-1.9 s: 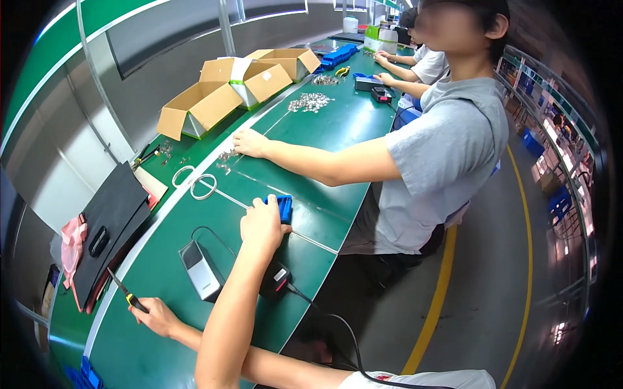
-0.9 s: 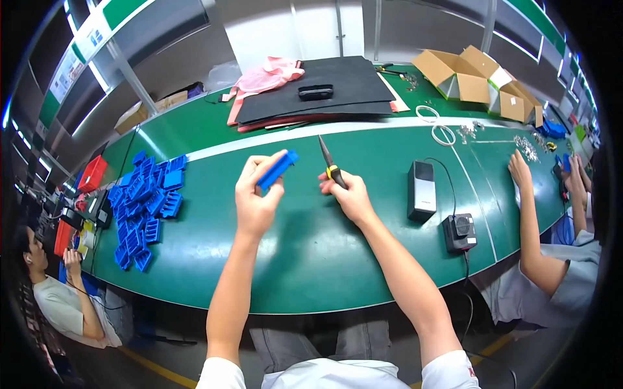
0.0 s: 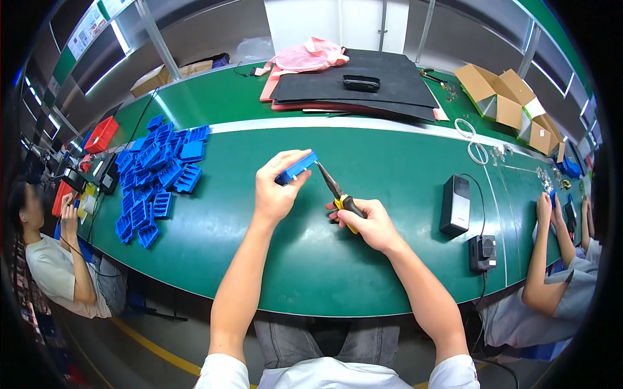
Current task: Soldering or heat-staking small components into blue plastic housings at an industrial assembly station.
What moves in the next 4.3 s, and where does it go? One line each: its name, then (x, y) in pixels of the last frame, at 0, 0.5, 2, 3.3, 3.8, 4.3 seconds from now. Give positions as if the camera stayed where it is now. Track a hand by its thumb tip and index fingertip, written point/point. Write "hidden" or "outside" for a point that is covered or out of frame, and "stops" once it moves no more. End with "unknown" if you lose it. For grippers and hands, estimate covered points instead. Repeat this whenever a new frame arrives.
right hand: (339, 212)/(332, 211) (339, 215)/(332, 215) (336, 214)/(340, 226) stops

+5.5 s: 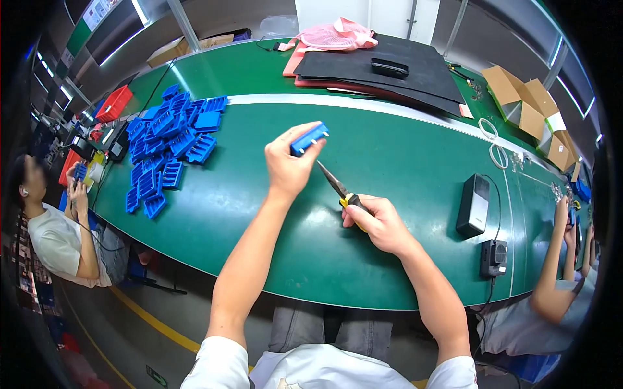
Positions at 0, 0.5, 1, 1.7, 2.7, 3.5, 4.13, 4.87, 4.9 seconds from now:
yellow and black needle-nose pliers: (348, 199) (348, 199) (348, 198) (355, 189) (404, 172) stops
blue plastic housing: (310, 139) (325, 148) (325, 148) (320, 164) (320, 165) (351, 318) (355, 316) (355, 324) (355, 324)
left hand: (322, 141)/(318, 126) (338, 151)/(335, 134) (337, 154)/(336, 136) (316, 169)/(324, 154) (316, 166)/(318, 141) (348, 324)/(345, 311) (355, 324)/(338, 301) (349, 320)/(348, 310) (349, 321)/(348, 309)
right hand: (350, 209)/(347, 220) (351, 207)/(344, 218) (350, 207)/(350, 222) (356, 195)/(349, 214) (385, 193)/(389, 157) (360, 326)/(364, 315) (359, 324)/(359, 303) (363, 329)/(356, 313) (362, 329)/(357, 312)

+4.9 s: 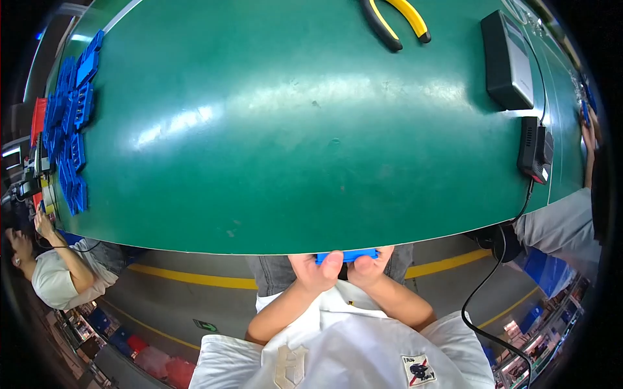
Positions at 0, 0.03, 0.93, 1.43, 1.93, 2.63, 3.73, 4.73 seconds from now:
blue plastic housing: (347, 256) (347, 256) (356, 255) (355, 257) (359, 270) (363, 284) (344, 252) (366, 259)
left hand: (335, 257)/(334, 232) (334, 259)/(334, 231) (337, 261)/(347, 237) (335, 263)/(345, 235) (337, 258)/(355, 260) (340, 277)/(343, 260) (337, 262)/(322, 223) (353, 272)/(354, 240)
right hand: (359, 266)/(347, 234) (358, 267)/(347, 233) (369, 255)/(354, 241) (366, 256)/(353, 240) (376, 255)/(358, 257) (402, 267)/(376, 242) (348, 272)/(349, 222) (377, 262)/(365, 248)

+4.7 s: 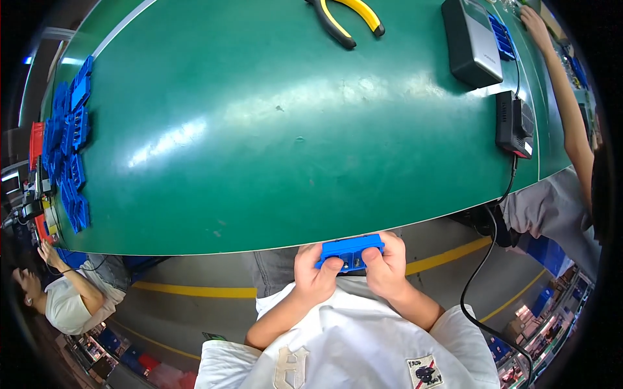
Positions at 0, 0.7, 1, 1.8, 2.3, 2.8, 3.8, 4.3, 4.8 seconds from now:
yellow and black needle-nose pliers: (339, 8) (339, 8) (339, 8) (339, 8) (339, 8) (339, 8) (339, 8) outside (253, 2)
blue plastic housing: (350, 252) (351, 253) (351, 253) (350, 257) (352, 267) (349, 271) (74, 209) hidden hidden
left hand: (339, 265)/(340, 234) (342, 263)/(342, 240) (341, 264)/(341, 241) (340, 266)/(338, 244) (341, 274)/(339, 255) (333, 277)/(335, 262) (68, 221)/(68, 221) (53, 192)/(55, 201) (507, 44)/(504, 28)
right hand: (360, 253)/(349, 241) (371, 256)/(355, 251) (359, 259)/(349, 245) (358, 260)/(349, 238) (357, 270)/(351, 252) (365, 260)/(354, 270) (358, 60)/(381, 27) (289, 24)/(310, 0) (242, 32)/(259, 7)

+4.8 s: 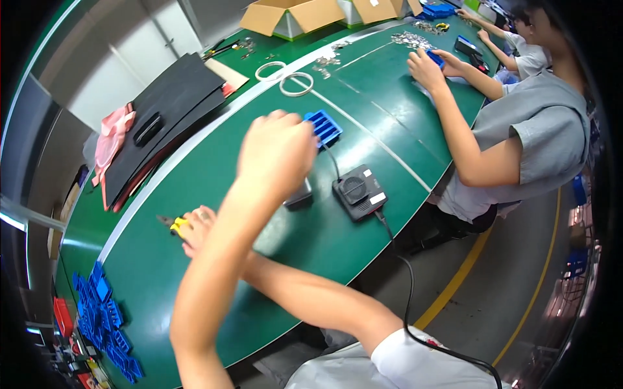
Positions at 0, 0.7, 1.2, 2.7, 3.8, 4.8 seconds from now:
yellow and black needle-nose pliers: (179, 227) (180, 222) (181, 218) (185, 264) (182, 275) (181, 277)
blue plastic housing: (322, 128) (226, 188) (158, 260) (142, 268) (141, 266) (148, 262)
left hand: (310, 148)/(303, 136) (233, 198)/(227, 163) (166, 264)/(148, 247) (149, 263)/(136, 253) stops
right hand: (185, 244)/(184, 226) (197, 191)/(189, 192) (188, 220)/(193, 236) (194, 272)/(200, 271) (193, 280)/(203, 281) (195, 281)/(210, 282)

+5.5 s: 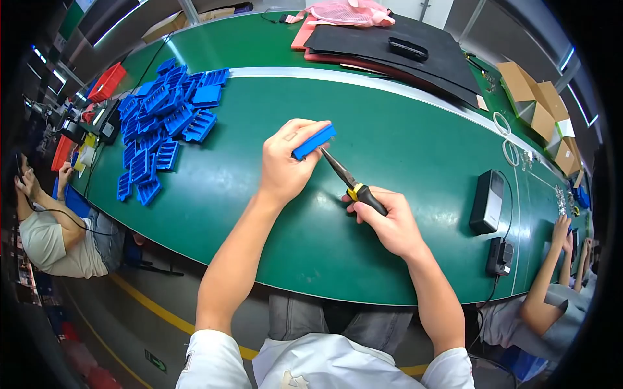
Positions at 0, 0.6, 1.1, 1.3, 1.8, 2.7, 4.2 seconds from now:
yellow and black needle-nose pliers: (357, 191) (356, 192) (351, 197) (353, 196) (352, 199) (406, 178) (406, 178)
blue plastic housing: (314, 142) (317, 140) (316, 141) (316, 141) (320, 143) (311, 202) (382, 312)
right hand: (358, 208)/(350, 204) (353, 207)/(359, 218) (353, 214)/(352, 221) (353, 214)/(353, 222) (351, 213)/(355, 223) (351, 211)/(350, 174) (387, 330)/(382, 301)

